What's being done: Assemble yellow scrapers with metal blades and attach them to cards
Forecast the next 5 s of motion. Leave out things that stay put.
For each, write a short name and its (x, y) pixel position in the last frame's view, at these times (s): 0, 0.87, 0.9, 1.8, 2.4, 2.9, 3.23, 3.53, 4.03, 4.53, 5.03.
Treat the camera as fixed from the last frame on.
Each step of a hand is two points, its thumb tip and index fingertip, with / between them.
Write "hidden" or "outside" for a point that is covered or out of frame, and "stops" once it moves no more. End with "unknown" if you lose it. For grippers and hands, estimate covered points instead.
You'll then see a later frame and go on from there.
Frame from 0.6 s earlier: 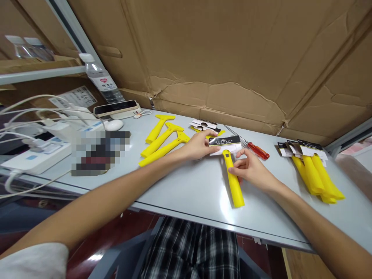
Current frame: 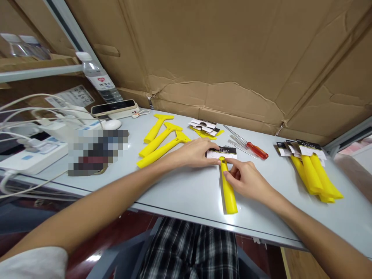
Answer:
yellow scraper with card attached: (227, 177) (220, 171) (220, 171) (220, 170) (331, 181) (340, 177) (342, 178) (337, 179) stops
bare yellow scraper handle: (164, 150) (164, 150) (164, 150) (164, 150) (164, 150) (164, 150) (164, 150) (164, 150) (164, 150) (166, 147) (202, 156)
left hand: (221, 161)/(220, 150) (208, 176)/(207, 160) (207, 178)/(207, 161) (207, 179)/(209, 163) (207, 179)/(211, 166) (207, 179)/(210, 166) (207, 179)/(210, 166) (207, 179)/(211, 166) (207, 179)/(211, 166) (175, 146)/(174, 140) (210, 151)/(214, 131)
right hand: (226, 174)/(220, 162) (239, 181)/(244, 165) (237, 183)/(244, 166) (216, 169)/(222, 160) (318, 178)/(319, 155) (329, 176)/(330, 165) (331, 173)/(334, 166) (326, 171)/(328, 165) unknown

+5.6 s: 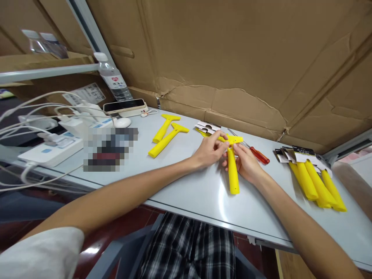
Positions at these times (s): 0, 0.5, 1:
bare yellow scraper handle: (232, 161) (226, 177) (226, 180)
left hand: (230, 144)/(227, 140) (216, 127)/(217, 138) (212, 138)/(216, 136)
right hand: (231, 144)/(227, 146) (222, 159)/(220, 161) (221, 163)/(219, 164)

